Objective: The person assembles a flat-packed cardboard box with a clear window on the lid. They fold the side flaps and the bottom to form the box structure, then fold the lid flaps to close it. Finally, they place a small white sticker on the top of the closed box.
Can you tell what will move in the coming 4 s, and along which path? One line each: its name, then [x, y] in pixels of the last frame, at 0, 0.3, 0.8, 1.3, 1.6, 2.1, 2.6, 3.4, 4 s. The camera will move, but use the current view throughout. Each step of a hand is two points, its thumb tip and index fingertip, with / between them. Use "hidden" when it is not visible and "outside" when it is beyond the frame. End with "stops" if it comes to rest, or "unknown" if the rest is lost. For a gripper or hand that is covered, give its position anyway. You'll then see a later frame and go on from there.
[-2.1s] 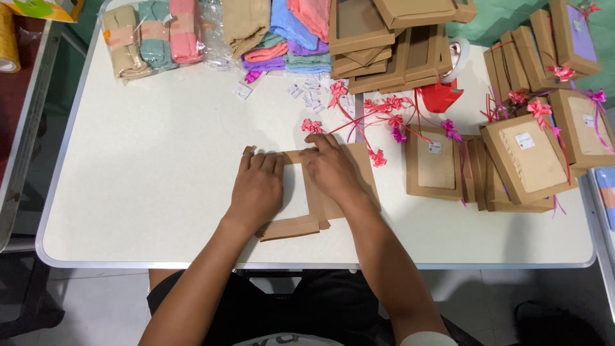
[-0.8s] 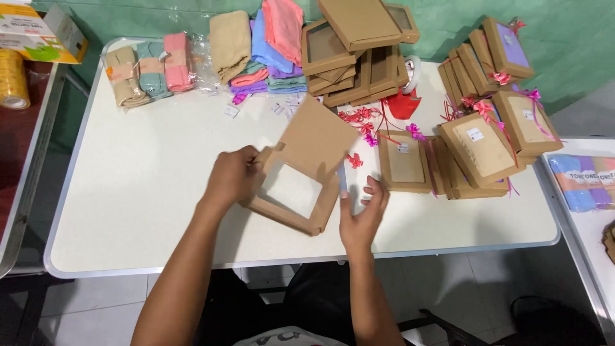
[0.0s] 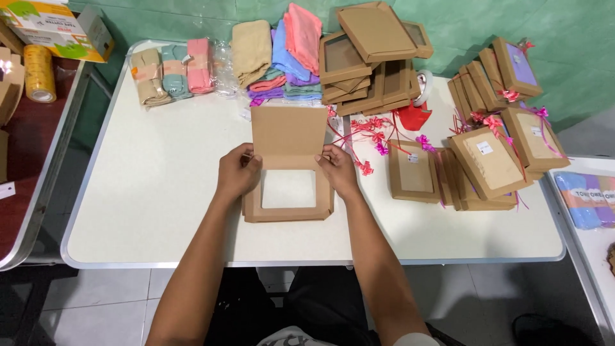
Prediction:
brown cardboard window box: [288, 173] [289, 185] [287, 189] [291, 194] [290, 195] [286, 185] [292, 177] [290, 196] [290, 198]
left hand: [258, 158]/[258, 151] [252, 157]/[261, 154] [262, 165]/[255, 151] [269, 172]/[269, 167] [267, 176]/[268, 171] [251, 177]/[267, 159] [268, 177]/[268, 158] [255, 172]/[268, 169] [252, 177]/[268, 174]
right hand: [315, 157]/[317, 150] [321, 157]/[317, 152] [312, 165]/[317, 151] [312, 165]/[313, 152] [311, 165]/[310, 153] [325, 170]/[310, 152] [317, 157]/[318, 158] [326, 178]/[313, 168] [326, 179]/[313, 177]

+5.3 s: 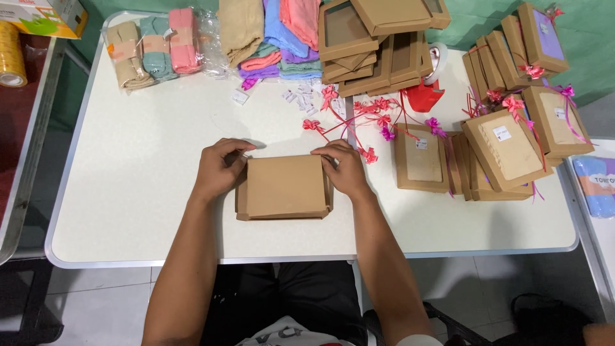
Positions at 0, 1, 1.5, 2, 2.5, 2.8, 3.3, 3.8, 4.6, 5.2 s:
brown cardboard window box: [283, 186] [280, 168] [279, 169] [281, 167] [284, 154] [294, 149] [291, 167] [295, 158] stops
left hand: [240, 162]/[253, 150] [242, 147]/[242, 150] [238, 145]/[242, 151] [241, 146]/[243, 149] [242, 146]/[242, 137] [247, 157]/[248, 135] [248, 157]/[247, 137] [242, 163]/[252, 142] [244, 160]/[251, 145] [244, 156]/[250, 146]
right hand: [324, 160]/[313, 153] [323, 158]/[319, 142] [321, 158]/[317, 144] [316, 164]/[318, 143] [326, 150]/[326, 135] [337, 141]/[344, 127] [318, 153]/[323, 134] [325, 143]/[326, 141] [326, 143]/[333, 129] [333, 142]/[341, 125]

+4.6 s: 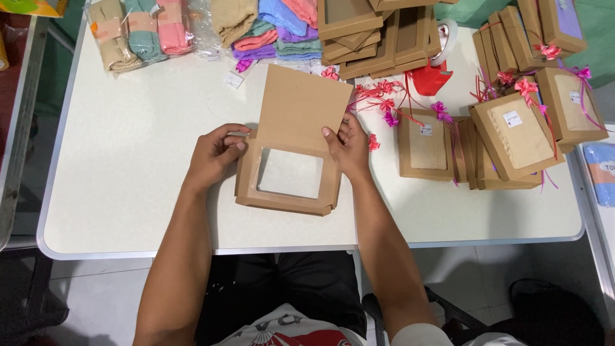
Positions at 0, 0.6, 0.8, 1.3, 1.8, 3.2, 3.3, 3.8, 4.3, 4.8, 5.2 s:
brown cardboard window box: [294, 145] [294, 142] [294, 140] [294, 139] [294, 140] [283, 130] [284, 131] [285, 130] [285, 132] [286, 133] [287, 128]
left hand: [240, 147]/[247, 132] [240, 143]/[246, 132] [243, 144]/[247, 131] [240, 139]/[245, 126] [246, 147]/[252, 133] [228, 135]/[241, 118] [230, 136]/[243, 117] [233, 140]/[245, 121] [234, 141]/[245, 125] [234, 141]/[246, 125] [235, 134]/[244, 120]
right hand: [325, 130]/[334, 114] [333, 128]/[342, 110] [333, 128]/[342, 109] [333, 129]/[345, 108] [334, 131]/[345, 107] [341, 135]/[345, 108] [339, 134]/[341, 111] [327, 139]/[327, 114] [328, 139]/[320, 126] [334, 138]/[321, 129] [337, 135]/[326, 123]

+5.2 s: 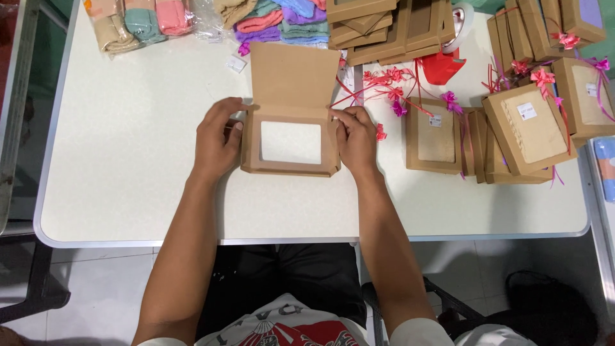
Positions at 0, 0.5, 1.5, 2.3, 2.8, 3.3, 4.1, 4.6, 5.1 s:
brown cardboard window box: [291, 116] [291, 113] [292, 112] [292, 115] [292, 112] [293, 109] [292, 103] [290, 107] [290, 111]
left hand: [236, 121]/[246, 106] [232, 172]/[244, 160] [254, 170]/[257, 158] [330, 173]/[283, 140] [327, 170]/[285, 139] [324, 167]/[281, 128] [303, 152]/[258, 114] [228, 112]/[234, 93] [241, 124]/[245, 102]

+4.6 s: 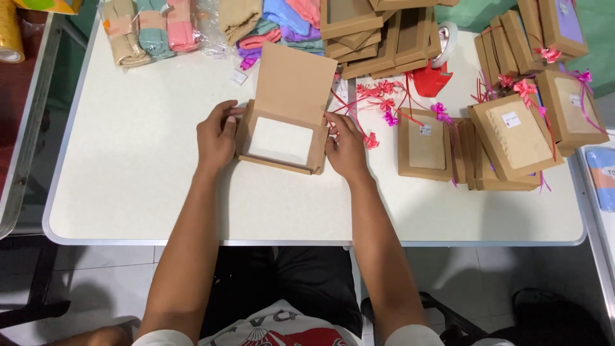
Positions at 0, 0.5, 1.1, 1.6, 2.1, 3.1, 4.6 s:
brown cardboard window box: [286, 115] [287, 119] [285, 120] [284, 127] [284, 127] [283, 131] [284, 138]
left hand: [229, 120]/[235, 102] [241, 131]/[245, 110] [246, 130]/[245, 105] [250, 131]/[249, 107] [251, 132]/[251, 114] [251, 131]/[252, 118] [252, 131]/[253, 121]
right hand: [332, 140]/[328, 114] [333, 140]/[326, 115] [332, 141]/[324, 119] [330, 141]/[321, 127] stops

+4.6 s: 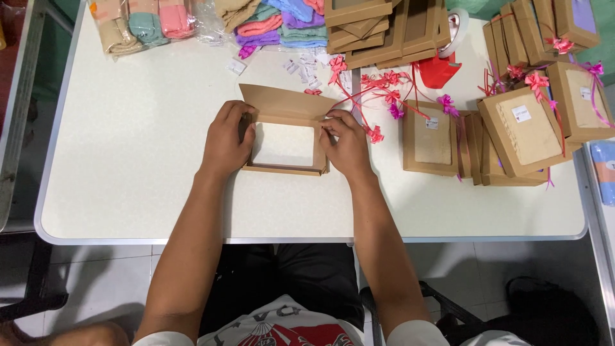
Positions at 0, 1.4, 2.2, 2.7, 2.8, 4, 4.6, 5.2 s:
brown cardboard window box: [286, 132] [287, 140] [292, 140] [295, 143] [296, 143] [296, 147] [298, 141] [298, 139]
left hand: [253, 125]/[253, 114] [254, 128]/[252, 119] [251, 125]/[254, 122] [256, 128]/[249, 121] [257, 129]/[249, 122] [255, 128]/[254, 123] [264, 171]/[261, 122] [263, 169]/[266, 122]
right hand: [324, 131]/[322, 124] [327, 125]/[327, 111] [319, 123]/[331, 117] [320, 123]/[330, 105] [320, 123]/[329, 104] [324, 130]/[323, 115] [325, 131]/[327, 109] [326, 140]/[329, 110]

